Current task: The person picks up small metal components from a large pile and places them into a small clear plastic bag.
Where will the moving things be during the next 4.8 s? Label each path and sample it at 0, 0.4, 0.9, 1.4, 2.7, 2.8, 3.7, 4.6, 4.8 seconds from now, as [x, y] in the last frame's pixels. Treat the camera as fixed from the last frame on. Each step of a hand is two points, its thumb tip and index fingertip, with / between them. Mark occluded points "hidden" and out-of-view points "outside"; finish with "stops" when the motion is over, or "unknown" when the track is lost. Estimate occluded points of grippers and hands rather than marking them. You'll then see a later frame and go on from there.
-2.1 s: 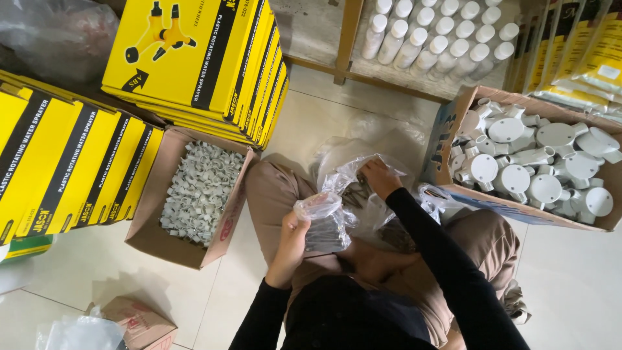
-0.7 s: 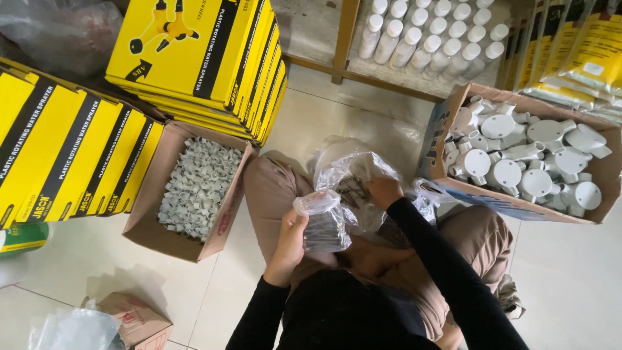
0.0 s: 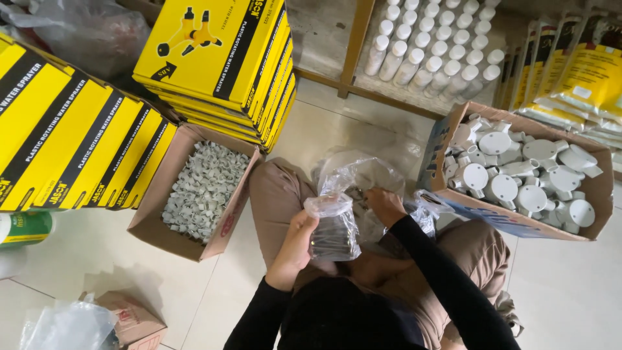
small clear plastic bag of nails: [332, 228] [349, 233] [358, 239] [357, 241] [360, 241] [359, 240] [353, 231] [331, 206] [331, 206]
bunch of metal nails: [361, 193] [372, 190] [364, 210] hidden [358, 204] [356, 211] hidden hidden hidden
left hand: [323, 210]/[332, 203] [348, 212]/[365, 203] [354, 227]/[367, 215] [354, 227]/[368, 216] [354, 220]/[359, 225] [360, 220]/[357, 226] [357, 228]/[358, 204] [331, 211]/[331, 197] [329, 206]/[330, 196]
right hand: [369, 202]/[368, 200] [401, 188]/[392, 181] [374, 210]/[365, 206] [371, 199]/[362, 192] [356, 209]/[346, 195] [357, 218]/[348, 199] [360, 206]/[362, 201] [352, 194]/[352, 188] [359, 193]/[360, 186]

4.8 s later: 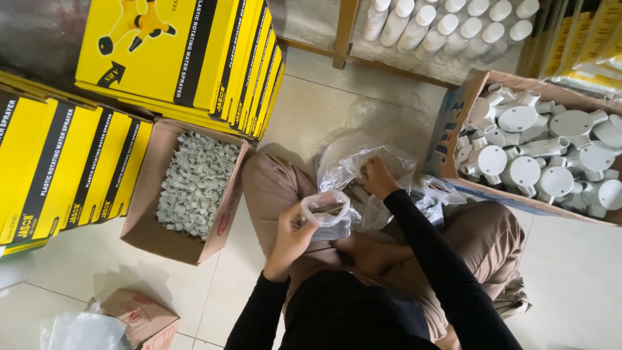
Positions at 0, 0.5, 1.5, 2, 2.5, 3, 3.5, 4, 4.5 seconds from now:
small clear plastic bag of nails: [328, 216] [332, 238] [365, 261] [361, 255] [364, 273] [364, 269] [354, 261] [356, 254] [328, 222]
bunch of metal nails: hidden [380, 181] [355, 254] [363, 239] [366, 258] hidden hidden hidden hidden
left hand: [326, 216]/[327, 205] [332, 226]/[331, 234] [358, 247]/[364, 231] [345, 240]/[354, 220] [355, 256]/[365, 242] [347, 244]/[360, 237] [344, 233]/[357, 228] [339, 231]/[342, 240] [323, 220]/[328, 207]
right hand: [362, 175]/[364, 167] [382, 181]/[382, 174] [378, 257]/[369, 262] [378, 251]/[370, 251] [407, 251]/[390, 262] [396, 264]/[388, 276] [387, 240]/[375, 251] [379, 239]/[371, 234] [374, 180]/[374, 177]

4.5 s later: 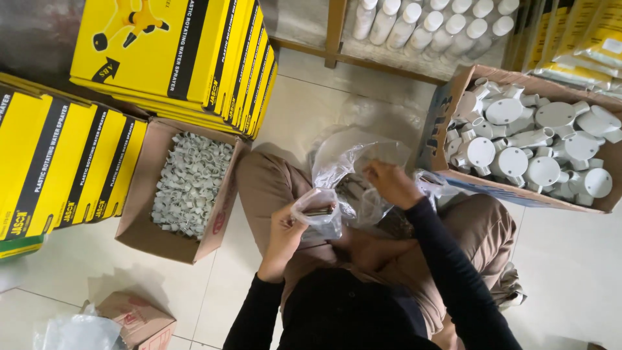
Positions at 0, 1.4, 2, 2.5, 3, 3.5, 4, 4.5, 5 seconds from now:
small clear plastic bag of nails: [320, 215] [322, 217] [349, 245] [353, 250] [340, 238] [308, 220] [310, 209] [306, 212] [317, 223]
bunch of metal nails: hidden [365, 186] [379, 224] [347, 238] hidden hidden hidden hidden hidden
left hand: [315, 213]/[320, 201] [308, 200]/[314, 196] [345, 226]/[354, 215] [354, 232]/[359, 225] [337, 228]/[343, 217] [308, 204]/[314, 200] [308, 193]/[316, 189] [304, 197]/[311, 193] [303, 199]/[316, 199]
right hand: [366, 176]/[366, 174] [369, 187]/[368, 182] [388, 224]/[367, 215] [360, 244]/[336, 235] [379, 199]/[362, 194] [364, 181]/[366, 177] [346, 185]/[347, 179] [342, 183]/[345, 182] [362, 174]/[363, 172]

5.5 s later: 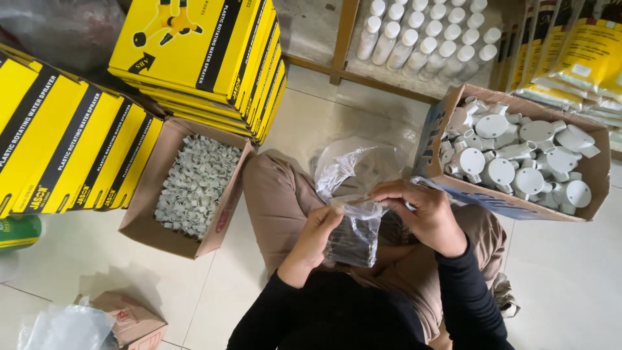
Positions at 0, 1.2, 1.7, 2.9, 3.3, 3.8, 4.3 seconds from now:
small clear plastic bag of nails: [353, 233] [352, 230] [355, 235] [359, 247] [361, 245] [356, 241] [317, 209]
bunch of metal nails: [363, 201] [365, 206] [369, 209] [374, 235] [375, 240] hidden hidden
left hand: [343, 210]/[347, 220] [350, 208]/[357, 201] [348, 212]/[359, 202] [341, 239]/[365, 217] [343, 244]/[363, 217] [360, 249]/[361, 201] [311, 212]/[307, 187]
right hand: [382, 199]/[372, 197] [373, 216]/[370, 213] [378, 221]/[377, 213] [388, 251]/[384, 245] [392, 243]/[388, 251] [374, 228]/[375, 225] [368, 183]/[371, 177]

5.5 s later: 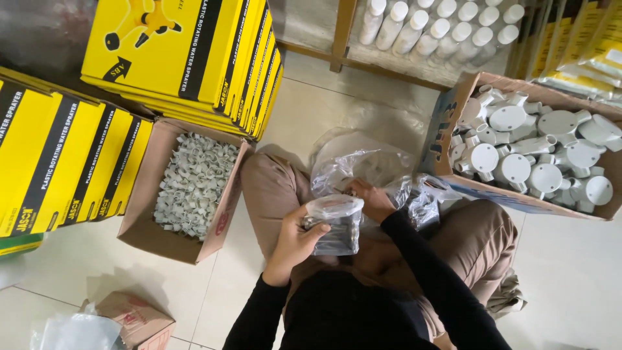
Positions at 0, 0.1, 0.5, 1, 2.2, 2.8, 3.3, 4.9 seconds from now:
small clear plastic bag of nails: [334, 226] [335, 233] [324, 249] [330, 247] [371, 281] [364, 284] [358, 275] [329, 209]
large clear plastic bag: [360, 170] [360, 170] [360, 170] [360, 170] [360, 170] [360, 170] [360, 170] [360, 186]
bunch of metal nails: hidden hidden [364, 181] hidden [393, 266] [359, 269] [357, 265] hidden
left hand: [333, 224]/[331, 204] [336, 228]/[337, 206] [322, 243]/[324, 222] [329, 240]/[332, 219] [375, 277]/[376, 252] [363, 262]/[366, 240] [361, 256]/[364, 233] [319, 203]/[327, 199]
right hand: [359, 199]/[345, 190] [358, 197]/[350, 190] [361, 190]/[363, 187] [354, 191]/[353, 183] [413, 245]/[383, 260] [372, 274]/[364, 263] [371, 259]/[362, 250] [367, 175]/[370, 175]

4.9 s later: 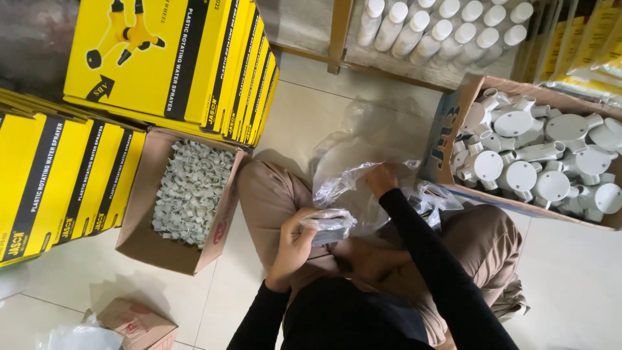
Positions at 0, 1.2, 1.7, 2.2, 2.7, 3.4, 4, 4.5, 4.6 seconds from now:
small clear plastic bag of nails: [328, 227] [312, 171] [304, 180] [285, 208] [298, 213] [351, 277] [372, 287] [369, 306] [371, 308]
large clear plastic bag: [362, 187] [359, 173] stops
bunch of metal nails: hidden hidden [351, 155] [327, 163] [331, 171] [392, 231] [400, 282] hidden hidden
left hand: [317, 221]/[325, 215] [318, 145]/[312, 141] [304, 152]/[304, 158] [270, 191]/[281, 185] [287, 195]/[295, 185] [350, 245]/[350, 258] [366, 260]/[371, 260] [377, 277]/[381, 267] [376, 278]/[380, 267]
right hand: [368, 177]/[372, 177] [389, 163]/[389, 153] [360, 158]/[359, 153] [335, 163]/[336, 157] [337, 170]/[337, 166] [415, 230]/[404, 221] [405, 275]/[380, 263] [390, 282]/[365, 276] [396, 284]/[369, 281]

